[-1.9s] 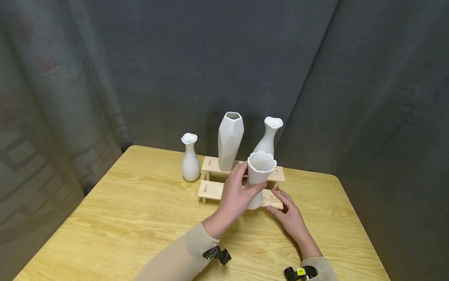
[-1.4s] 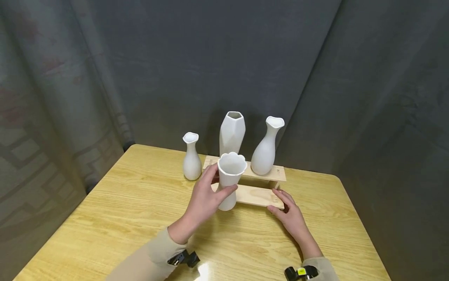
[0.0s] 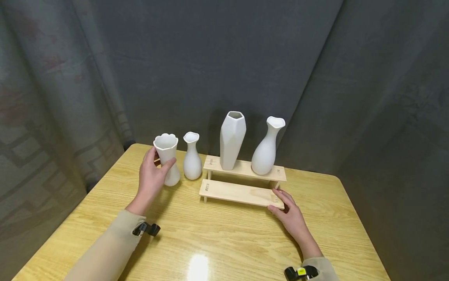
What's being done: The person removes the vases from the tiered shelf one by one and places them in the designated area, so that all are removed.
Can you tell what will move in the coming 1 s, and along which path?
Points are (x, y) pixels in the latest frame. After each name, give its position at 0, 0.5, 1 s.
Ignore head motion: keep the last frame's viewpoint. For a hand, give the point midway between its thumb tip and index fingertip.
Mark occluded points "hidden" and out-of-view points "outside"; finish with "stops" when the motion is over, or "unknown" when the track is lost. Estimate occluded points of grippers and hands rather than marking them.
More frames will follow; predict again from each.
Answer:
left hand: (169, 153) (166, 144) (167, 143)

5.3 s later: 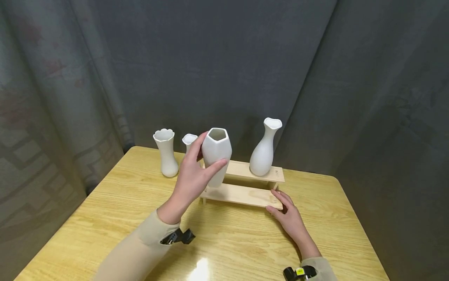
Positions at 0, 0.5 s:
white faceted vase with pentagonal mouth: (217, 156) (188, 163)
left hand: (220, 147) (190, 156)

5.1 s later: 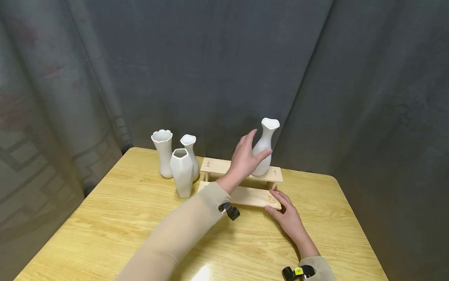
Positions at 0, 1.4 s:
left hand: (266, 140) (270, 149)

